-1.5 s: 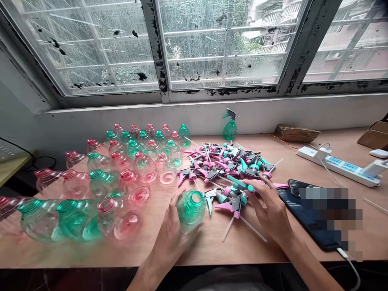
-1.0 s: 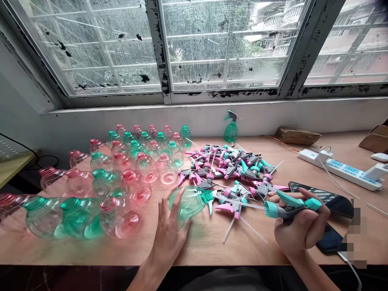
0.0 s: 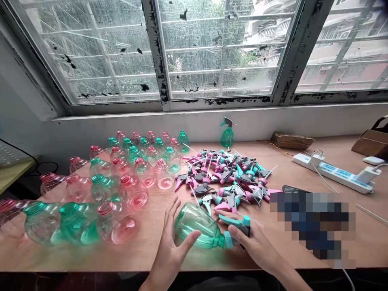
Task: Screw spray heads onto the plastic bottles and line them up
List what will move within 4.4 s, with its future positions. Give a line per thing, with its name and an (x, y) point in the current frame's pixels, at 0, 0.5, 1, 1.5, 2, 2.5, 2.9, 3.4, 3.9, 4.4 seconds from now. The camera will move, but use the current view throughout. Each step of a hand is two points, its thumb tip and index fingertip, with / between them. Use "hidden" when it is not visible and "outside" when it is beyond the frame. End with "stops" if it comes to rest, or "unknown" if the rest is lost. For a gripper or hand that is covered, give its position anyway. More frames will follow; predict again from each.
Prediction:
green plastic bottle: (198, 226) (201, 221) (200, 231) (201, 230) (203, 228) (204, 228) (203, 225) (204, 227) (207, 223) (207, 228)
teal and grey spray head: (238, 230) (243, 229) (247, 232) (249, 231) (249, 228) (251, 225) stops
left hand: (194, 224)/(181, 200) (199, 228)/(189, 202) (199, 254)/(184, 204) (200, 248)/(183, 203) (194, 248)/(185, 204) (198, 247)/(186, 206) (195, 245)/(181, 202) (193, 245)/(180, 202) (195, 246)/(182, 204) (196, 248)/(183, 204)
right hand: (228, 224)/(218, 221) (236, 219)/(224, 230) (230, 235)/(230, 231) (228, 234)/(231, 238) (230, 230)/(230, 230) (230, 230)/(229, 219) (230, 230)/(229, 228) (231, 231)/(229, 224) (234, 225)/(233, 223) (233, 227)/(233, 229)

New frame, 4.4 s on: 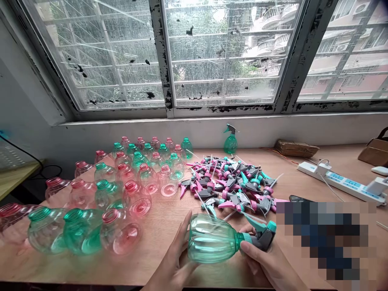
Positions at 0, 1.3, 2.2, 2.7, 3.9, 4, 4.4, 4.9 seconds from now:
left hand: (202, 261)/(188, 212) (198, 262)/(189, 213) (205, 272)/(189, 212) (205, 273)/(189, 212) (203, 270)/(191, 215) (205, 271)/(190, 213) (202, 270)/(195, 216) (205, 280)/(188, 213)
right hand: (242, 239)/(241, 241) (235, 247)/(234, 241) (238, 240)/(236, 236) (239, 241)/(236, 236) (240, 243)/(237, 233) (241, 240)/(238, 233) (241, 241)/(238, 236) (240, 243)/(237, 231)

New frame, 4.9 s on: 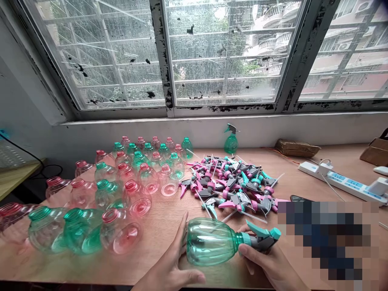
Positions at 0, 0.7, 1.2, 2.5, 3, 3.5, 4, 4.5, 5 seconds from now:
left hand: (205, 280)/(188, 212) (201, 268)/(196, 218) (201, 270)/(191, 215) (202, 268)/(185, 212) (202, 270)/(188, 213) (201, 267)/(191, 216) (200, 266)/(192, 216) (199, 268)/(191, 217) (201, 273)/(185, 214)

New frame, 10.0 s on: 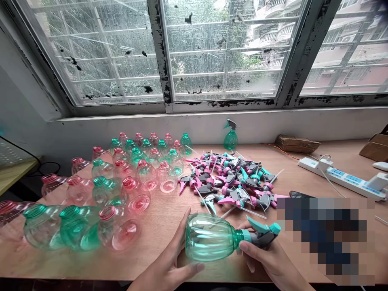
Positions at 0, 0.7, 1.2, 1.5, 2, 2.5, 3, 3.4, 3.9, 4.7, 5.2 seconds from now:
left hand: (200, 265)/(187, 211) (200, 266)/(187, 210) (201, 270)/(186, 210) (200, 267)/(188, 211) (200, 265)/(188, 211) (198, 265)/(189, 212) (196, 264)/(189, 214) (193, 259)/(186, 211) (194, 259)/(189, 212) (196, 260)/(188, 213) (205, 275)/(197, 216)
right hand: (240, 240)/(237, 229) (239, 240)/(236, 230) (240, 242)/(237, 233) (240, 242)/(237, 231) (240, 240)/(237, 229) (241, 239)/(237, 233) (241, 240)/(237, 236) (241, 242)/(237, 231) (240, 241)/(237, 238) (240, 236)/(238, 238) (238, 240)/(239, 244)

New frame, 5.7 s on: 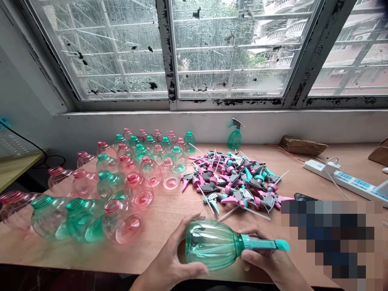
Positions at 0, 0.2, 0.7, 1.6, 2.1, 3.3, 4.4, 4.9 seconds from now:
green plastic bottle: (213, 244) (213, 246) (227, 214) (219, 140) stops
teal and grey spray head: (264, 244) (261, 240) (261, 194) (218, 125) stops
green plastic bottle: (179, 161) (179, 161) (179, 161) (179, 161) (179, 161) (178, 161) (212, 234) (202, 226)
teal and grey spray head: hidden hidden hidden hidden hidden hidden (267, 176) (290, 181)
left hand: (207, 275)/(201, 216) (213, 287)/(204, 222) outside/(197, 217) (203, 251)/(210, 225) (208, 254)/(211, 225) (213, 276)/(211, 224) (206, 271)/(199, 214) (188, 241)/(195, 211)
right hand: (240, 252)/(237, 241) (242, 244)/(241, 245) (255, 202)/(259, 192) (220, 132)/(224, 129) (222, 134)/(225, 131) (169, 155)/(167, 152) (265, 191)/(249, 178) (285, 185)/(283, 183)

